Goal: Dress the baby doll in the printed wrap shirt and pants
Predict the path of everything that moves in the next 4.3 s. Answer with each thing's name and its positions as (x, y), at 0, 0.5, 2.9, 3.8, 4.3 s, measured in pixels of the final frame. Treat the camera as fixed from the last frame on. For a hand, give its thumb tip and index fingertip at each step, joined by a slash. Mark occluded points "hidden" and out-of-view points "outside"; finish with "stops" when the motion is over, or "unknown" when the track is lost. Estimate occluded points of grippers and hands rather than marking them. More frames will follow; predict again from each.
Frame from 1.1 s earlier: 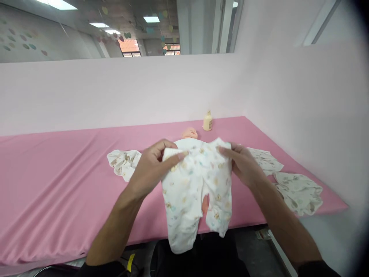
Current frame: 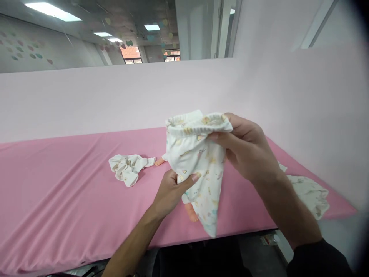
printed baby pants: (199, 163) (207, 184) (106, 214) stops
printed white wrap shirt: (282, 166) (282, 166) (267, 131) (224, 170) (221, 191)
left hand: (199, 176)/(201, 172) (198, 187)/(195, 174) (184, 182)/(180, 167) (189, 124)/(180, 140) (211, 126)/(209, 138)

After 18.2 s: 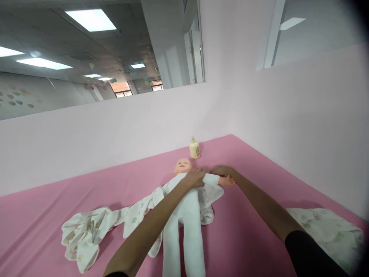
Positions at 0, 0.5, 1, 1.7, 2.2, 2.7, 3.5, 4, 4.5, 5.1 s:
printed white wrap shirt: hidden hidden (209, 194) (208, 191) (210, 193) (212, 195) (210, 194) (207, 192) (197, 196) (180, 214)
left hand: (202, 184)/(205, 176) (194, 180)/(195, 176) (199, 180)/(196, 174) (200, 179)/(198, 172) (218, 182)/(213, 173) (220, 177)/(214, 174) (214, 177)/(208, 178) (203, 182)/(205, 181) (166, 210)/(163, 208) (160, 226)/(159, 230)

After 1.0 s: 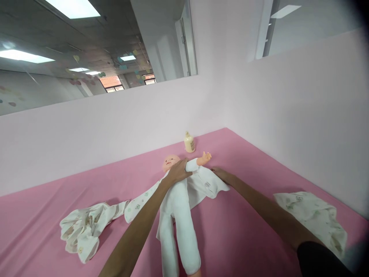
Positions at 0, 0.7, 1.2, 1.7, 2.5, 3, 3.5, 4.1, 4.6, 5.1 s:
printed white wrap shirt: (201, 185) (201, 181) (203, 183) (205, 185) (205, 182) (203, 180) (195, 181) (186, 189) (182, 186) (177, 192)
baby doll with white body: (175, 200) (176, 202) (181, 199) (180, 199) (178, 195) (180, 193) (177, 199) stops
left hand: (193, 172)/(190, 167) (194, 171)/(192, 166) (210, 174)/(207, 165) (212, 169)/(208, 167) (207, 170)/(203, 171) (197, 175)/(199, 173) (161, 202)/(159, 201) (156, 217)/(155, 220) (162, 206)/(161, 208) (156, 208)/(152, 211)
right hand: (208, 173)/(209, 175) (211, 154)/(210, 156) unknown

